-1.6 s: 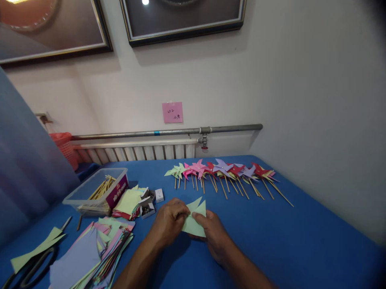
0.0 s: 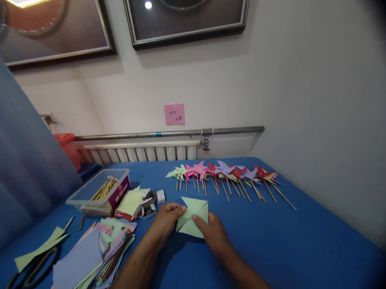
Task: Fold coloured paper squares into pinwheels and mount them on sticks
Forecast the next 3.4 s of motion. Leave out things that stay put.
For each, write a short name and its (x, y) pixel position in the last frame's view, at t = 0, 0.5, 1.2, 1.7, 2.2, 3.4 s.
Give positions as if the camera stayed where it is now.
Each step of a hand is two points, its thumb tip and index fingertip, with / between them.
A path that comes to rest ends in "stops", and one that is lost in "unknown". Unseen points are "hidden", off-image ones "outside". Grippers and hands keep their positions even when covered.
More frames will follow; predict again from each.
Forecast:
light green pinwheel paper: (192, 218) (193, 217) (193, 218) (190, 221) (190, 221) (198, 210)
left hand: (188, 206)/(184, 215) (189, 208)/(185, 215) (190, 209)/(184, 215) (192, 215)/(187, 215) unknown
right hand: (189, 214)/(189, 212) (189, 213)/(188, 212) (190, 213)/(189, 212) (186, 216)/(184, 215) (186, 216)/(184, 215) (195, 206)/(193, 203)

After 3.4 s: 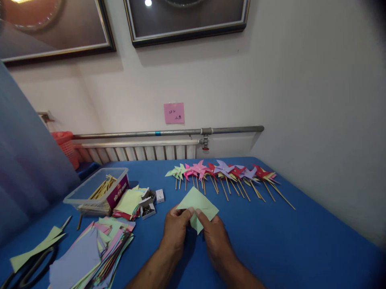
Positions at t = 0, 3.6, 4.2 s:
left hand: (196, 206)/(192, 208) (184, 215)/(194, 216) (189, 208)/(184, 215)
right hand: (194, 206)/(192, 202) (191, 211)/(188, 209) (189, 213)/(187, 214)

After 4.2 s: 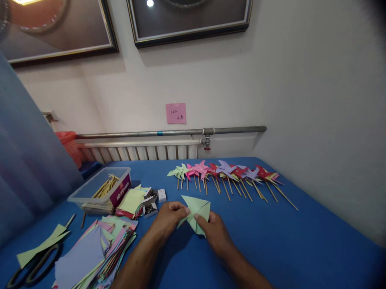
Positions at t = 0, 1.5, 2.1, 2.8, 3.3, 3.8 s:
light green pinwheel paper: (195, 214) (192, 220) (191, 219) (192, 219) (188, 212) (186, 206)
left hand: (192, 208)/(186, 215) (192, 219)/(190, 221) (194, 218)/(192, 220) (194, 219)/(194, 220) (192, 214)/(192, 214) (190, 206)/(189, 209)
right hand: (192, 213)/(190, 213) (190, 218)/(184, 218) (192, 216)/(187, 217) (190, 217)/(186, 215) (193, 209)/(186, 211) (191, 215)/(188, 199)

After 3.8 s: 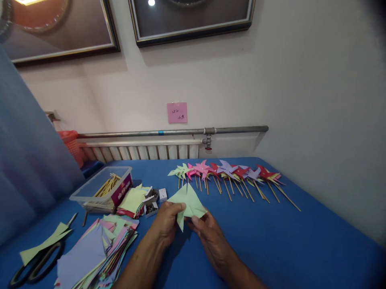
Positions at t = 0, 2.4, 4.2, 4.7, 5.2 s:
light green pinwheel paper: (187, 206) (201, 216) (197, 216) stops
left hand: (191, 205)/(190, 208) (191, 213)/(196, 218) (196, 213)/(188, 216) (195, 213)/(188, 217) (193, 216)/(189, 219)
right hand: (192, 215)/(189, 199) (195, 211)/(193, 209) (193, 214)/(191, 209) (193, 214)/(191, 211) (193, 214)/(190, 207)

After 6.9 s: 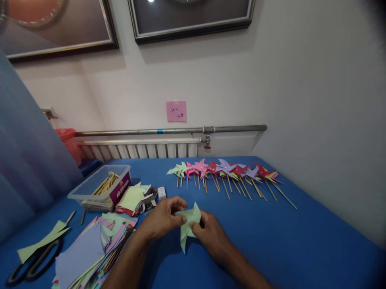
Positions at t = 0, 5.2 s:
light green pinwheel paper: (189, 222) (198, 213)
left hand: (185, 220)/(187, 207) (188, 211)/(195, 216)

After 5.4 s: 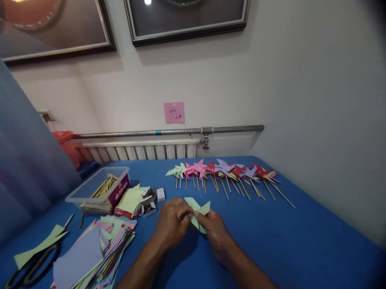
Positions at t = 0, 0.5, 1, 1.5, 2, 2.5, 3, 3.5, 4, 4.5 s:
left hand: (188, 212)/(195, 217) (188, 210)/(192, 218) (186, 211)/(193, 216) (193, 212)/(186, 214) (192, 212)/(187, 214) (193, 213)/(188, 214) (193, 213)/(188, 215) (193, 211)/(187, 213) (193, 211)/(186, 214) (190, 202)/(184, 212)

